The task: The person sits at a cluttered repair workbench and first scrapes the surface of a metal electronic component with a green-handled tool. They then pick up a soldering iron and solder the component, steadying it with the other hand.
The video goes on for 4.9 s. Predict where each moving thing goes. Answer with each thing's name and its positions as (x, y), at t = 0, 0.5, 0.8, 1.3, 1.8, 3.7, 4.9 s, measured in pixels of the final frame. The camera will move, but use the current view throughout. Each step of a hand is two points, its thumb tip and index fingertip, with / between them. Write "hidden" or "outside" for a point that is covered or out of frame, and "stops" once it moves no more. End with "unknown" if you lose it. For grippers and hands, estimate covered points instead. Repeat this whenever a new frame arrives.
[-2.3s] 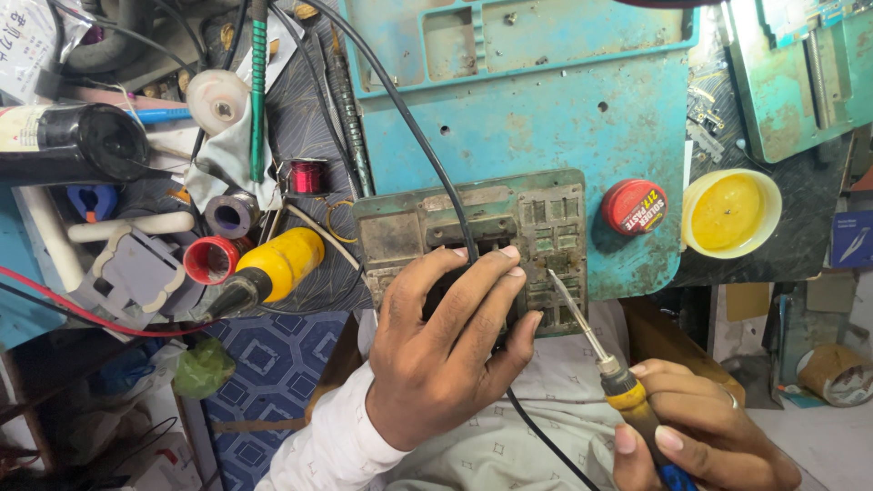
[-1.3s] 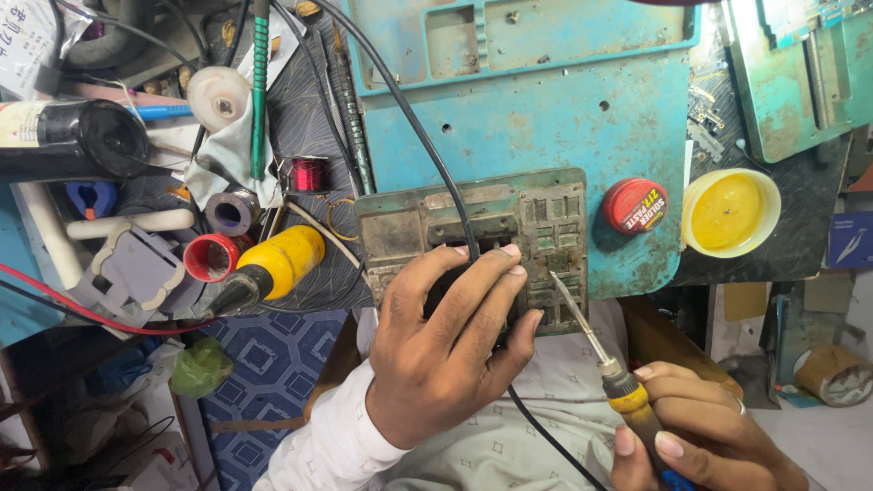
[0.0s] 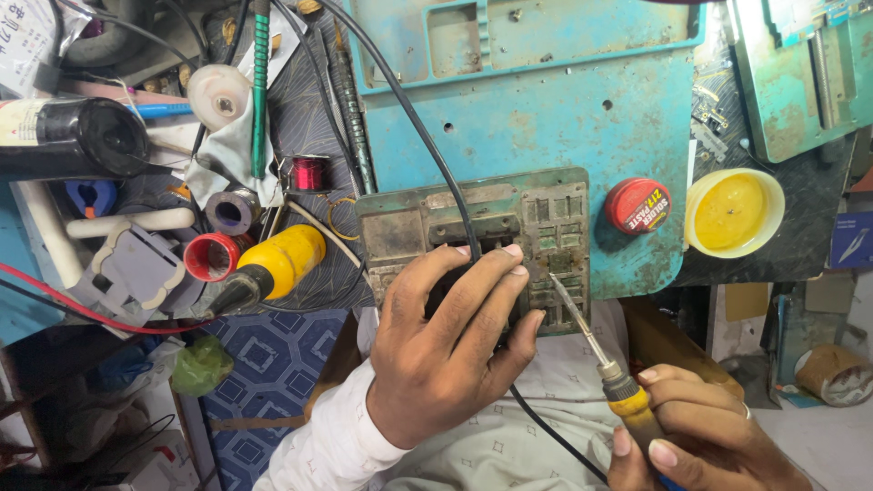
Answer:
soldering iron with yellow and blue handle: (629, 404) (628, 402) (627, 402) (635, 397) (632, 392) (645, 398) (641, 395)
right hand: (623, 451)/(637, 438) (621, 440)/(644, 433) (613, 455)/(618, 431) (632, 423)/(672, 418) (628, 425)/(675, 410) (638, 424)/(685, 418) (633, 420)/(683, 417)

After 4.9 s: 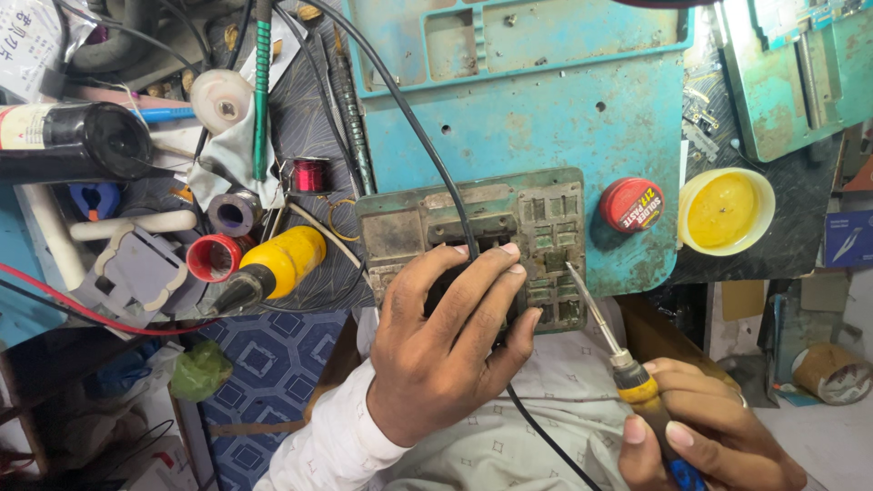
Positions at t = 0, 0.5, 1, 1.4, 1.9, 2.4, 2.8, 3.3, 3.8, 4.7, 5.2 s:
soldering iron with yellow and blue handle: (638, 391) (635, 393) (636, 383) (627, 382) (622, 381) (662, 385) (736, 326) (678, 423) (663, 477) outside outside
yellow bottle with black nozzle: (280, 265) (280, 265) (280, 265) (280, 265) (280, 265) (280, 265) (280, 265) (280, 265) (267, 285) (277, 105) (277, 105)
left hand: (525, 309)/(517, 270) (524, 308)/(516, 269) (523, 308)/(515, 269) (524, 309)/(516, 270) (524, 309)/(516, 270) (521, 313)/(512, 273) (512, 345)/(502, 306) (229, 372)/(86, 337) (247, 377)/(146, 363) (337, 286)/(327, 279) (357, 262)/(335, 239)
right hand: (631, 416)/(679, 412) (633, 422)/(682, 415) (625, 412)/(671, 403) (625, 414)/(670, 405) (619, 412)/(663, 403) (656, 409)/(701, 402) (703, 424)/(729, 393) outside/(638, 453) outside outside outside

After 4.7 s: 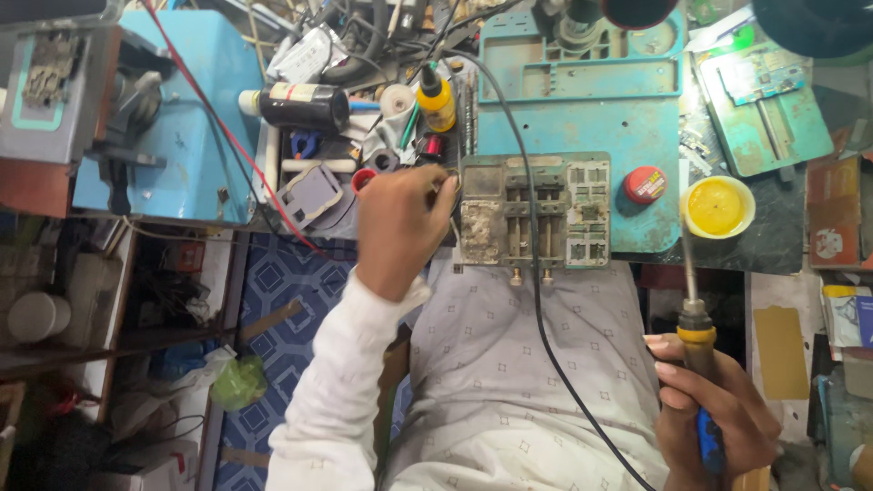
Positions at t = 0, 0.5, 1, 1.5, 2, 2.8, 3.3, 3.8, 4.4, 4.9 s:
soldering iron with yellow and blue handle: (697, 336) (695, 352) (695, 347) (679, 344) (661, 341) (634, 294) (674, 330) (624, 321) (665, 312) (718, 277)
small open red jar: (364, 181) (364, 181) (364, 181) (364, 181) (364, 181) (364, 181) (458, 248) (525, 298) (517, 296) (434, 232)
thin metal spatula: hidden hidden (441, 144) (441, 144) (418, 176) (614, 356) (634, 377) (631, 399) (665, 378) (704, 324)
left hand: (451, 183)/(444, 183) (457, 193)/(448, 174) (421, 177)/(417, 157) (444, 189)/(431, 195) (421, 196)/(407, 198) (392, 242)/(343, 202) (473, 266)/(418, 247) (539, 307)/(483, 292) (533, 309)/(476, 277) (450, 245)/(379, 208)
right hand: (670, 382)/(669, 363) (668, 390)/(662, 375) (668, 386)/(663, 371) (649, 389)/(651, 370) (640, 387)/(640, 369) (568, 332)/(614, 330) (623, 385)/(673, 380) (574, 363)/(615, 360) (616, 362)/(660, 354) (674, 314)/(714, 322)

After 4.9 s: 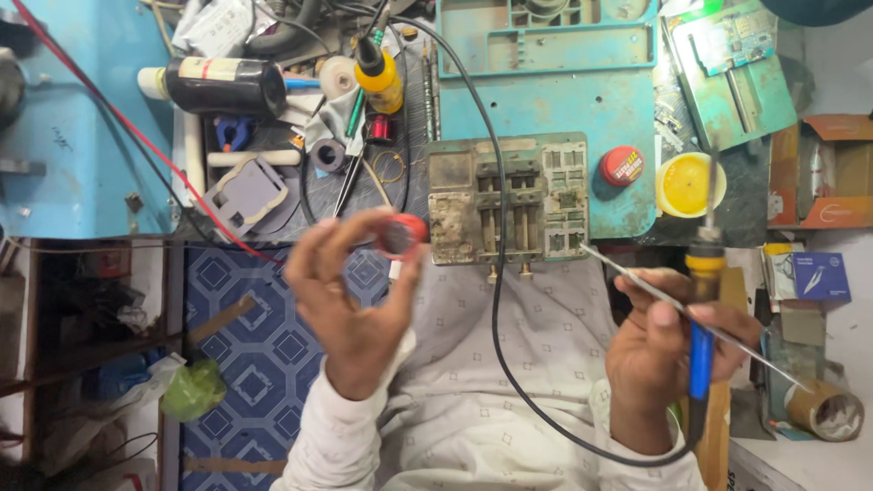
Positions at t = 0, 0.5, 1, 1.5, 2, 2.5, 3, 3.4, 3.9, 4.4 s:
soldering iron with yellow and blue handle: (705, 266) (652, 245) (626, 264) (622, 264) (625, 253) (625, 252) (628, 255) (625, 253) (624, 253) (621, 315)
small open red jar: (401, 235) (350, 197) (368, 204) (362, 198) stops
thin metal spatula: (693, 316) (629, 279) (604, 276) (602, 272) (605, 269) (605, 264) (609, 270) (607, 270) (607, 271) (589, 256)
left hand: (422, 252)/(336, 220) (372, 202)/(313, 172) (389, 209)/(335, 176) (383, 208)/(350, 170) (533, 220)/(539, 192) (552, 204)/(561, 181) (551, 208)/(563, 184) (552, 209)/(563, 185) (551, 210)/(562, 185) (602, 262)/(604, 250)
right hand: (662, 306)/(702, 312) (610, 268)/(636, 278) (588, 273)/(609, 285) (586, 267)/(601, 288) (591, 269)/(607, 280) (589, 271)/(607, 279) (588, 274)/(609, 278) (592, 271)/(609, 278) (590, 273)/(606, 280) (563, 320)/(594, 321)

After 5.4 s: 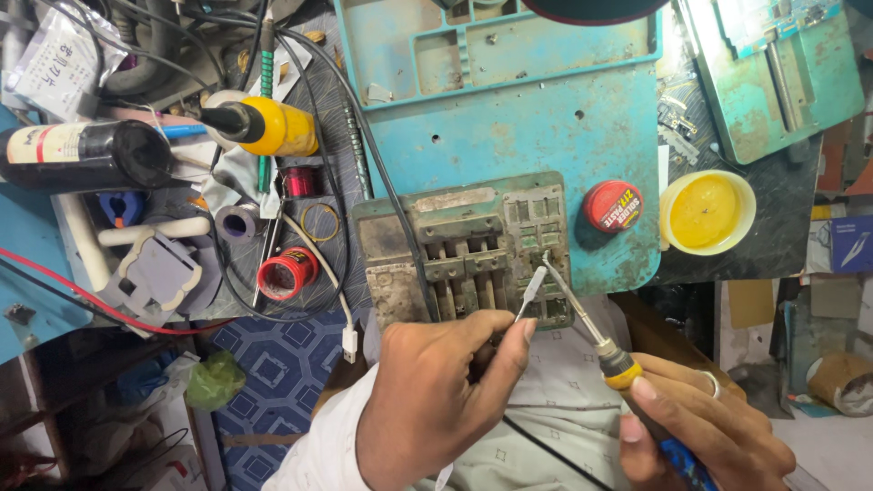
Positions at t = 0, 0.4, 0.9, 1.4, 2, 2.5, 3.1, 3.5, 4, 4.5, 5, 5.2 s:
soldering iron with yellow and blue handle: (623, 376) (624, 373) (628, 376) (626, 371) (662, 356) (643, 352) (641, 365) (634, 377) stops
thin metal spatula: (492, 368) (489, 360) (489, 360) (491, 361) (485, 372) (501, 342) (478, 359) (476, 368) stops
left hand: (529, 336)/(517, 328) (524, 317)/(513, 316) (528, 315)/(513, 314) (528, 316)/(516, 312) (528, 316)/(518, 321) (522, 314)/(516, 340) (508, 313)/(514, 338) (515, 316)/(511, 327) stops
right hand: (634, 411)/(643, 382) (635, 406)/(646, 374) (636, 404)/(649, 371) (643, 403)/(656, 371) (662, 407)/(694, 360) (678, 389)/(667, 350) (672, 396)/(676, 360) (662, 406)/(673, 372) (658, 414)/(675, 375) (648, 416)/(668, 377) (653, 415)/(669, 375) (655, 410)/(669, 375)

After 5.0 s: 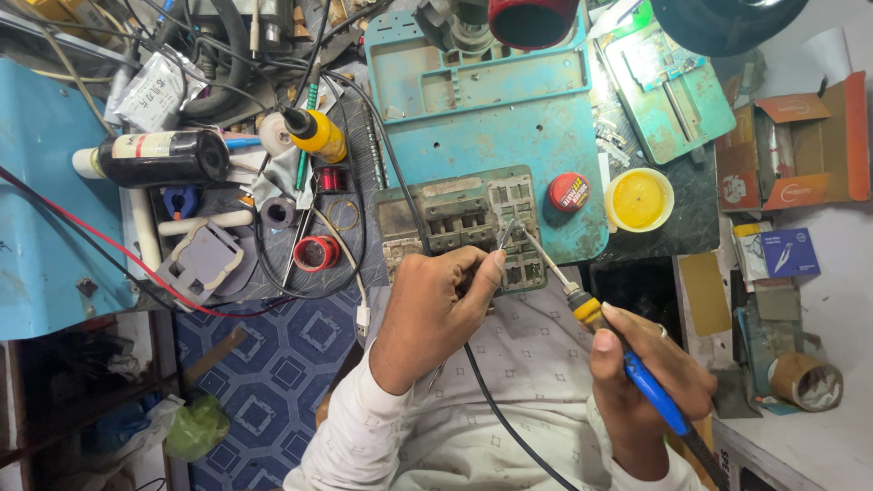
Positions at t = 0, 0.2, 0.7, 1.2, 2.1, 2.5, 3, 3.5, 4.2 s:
right hand: (606, 328)/(617, 304) (608, 326)/(618, 306) (609, 331)/(618, 308) (610, 346)/(628, 315) (598, 340)/(609, 310) (600, 336)/(612, 307) (603, 337)/(615, 306) (600, 342)/(613, 312) (591, 336)/(604, 307)

